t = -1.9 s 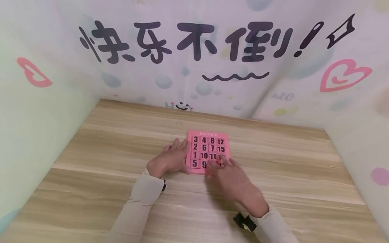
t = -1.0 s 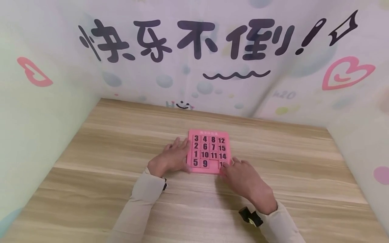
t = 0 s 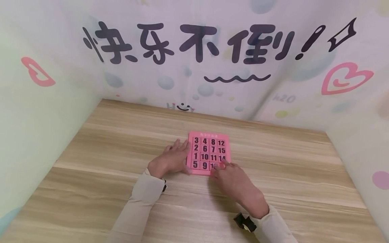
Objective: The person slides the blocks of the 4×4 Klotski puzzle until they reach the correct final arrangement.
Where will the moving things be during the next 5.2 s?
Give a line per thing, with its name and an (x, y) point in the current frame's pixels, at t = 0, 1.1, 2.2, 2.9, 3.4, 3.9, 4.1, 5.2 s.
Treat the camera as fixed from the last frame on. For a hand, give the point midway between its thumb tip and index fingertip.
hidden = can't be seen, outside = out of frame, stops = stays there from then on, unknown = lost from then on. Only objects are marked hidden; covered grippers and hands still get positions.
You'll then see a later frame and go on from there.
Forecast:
pink number 14 tile: (222, 159) (222, 158) (222, 163) (222, 167) stops
pink number 15 tile: (222, 151) (222, 151) (222, 151) (222, 151) (222, 150) (222, 153) (222, 155) (223, 158)
right hand: (211, 177) (221, 165) (221, 170) (222, 172) (219, 159) (219, 162) (219, 163) (221, 151)

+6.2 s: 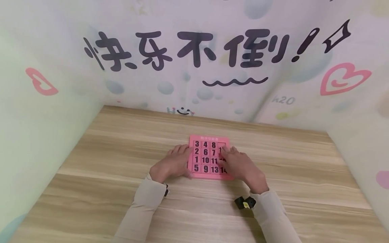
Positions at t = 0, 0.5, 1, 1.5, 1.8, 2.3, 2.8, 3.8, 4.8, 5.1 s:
pink number 8 tile: (213, 145) (213, 145) (213, 145) (214, 145) (216, 145) (218, 145) (220, 145) hidden (222, 145) (222, 145)
right hand: (219, 156) (219, 161) (220, 160) (210, 153) unknown

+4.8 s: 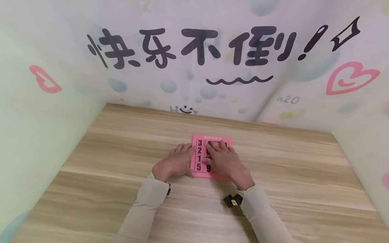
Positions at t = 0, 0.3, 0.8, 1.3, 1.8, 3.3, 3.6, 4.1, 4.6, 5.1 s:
pink number 3 tile: (200, 143) (200, 143) (200, 143) (200, 143) (200, 143) (207, 143) stops
right hand: (204, 152) (205, 152) (209, 152) (212, 150) (201, 150) (203, 151) (205, 150) (200, 158) (196, 160) (196, 157)

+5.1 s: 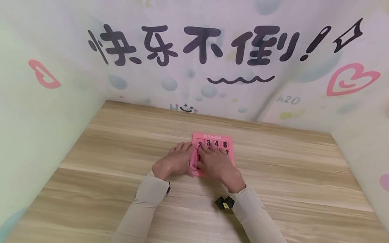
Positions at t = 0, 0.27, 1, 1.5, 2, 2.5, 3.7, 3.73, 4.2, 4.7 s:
pink number 1 tile: (199, 158) (199, 158) (199, 158) (199, 157) (199, 153) (199, 150) stops
pink number 5 tile: (199, 167) (199, 167) (199, 167) (199, 167) (199, 167) (199, 167) (198, 166) (198, 166) (198, 164) (199, 159)
right hand: (196, 156) (196, 153) (197, 158) (195, 167) (196, 164) (196, 161) (196, 178) (196, 178) (197, 174) (196, 169)

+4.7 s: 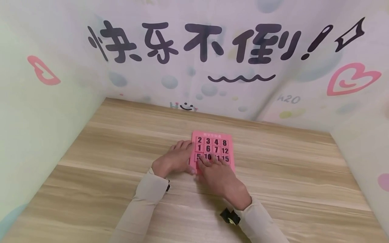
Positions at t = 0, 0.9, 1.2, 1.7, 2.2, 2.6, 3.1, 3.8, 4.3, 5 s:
pink number 9 tile: (208, 165) (208, 166) (207, 166) (200, 165) stops
pink number 13 tile: (217, 166) (217, 166) (217, 166) (217, 166) (217, 166) (217, 166) (217, 167) (216, 167) (213, 166) (208, 166)
right hand: (195, 168) (206, 176) (204, 178) (199, 177) (198, 173) (210, 173) (218, 174) (218, 174) (215, 174) (210, 175)

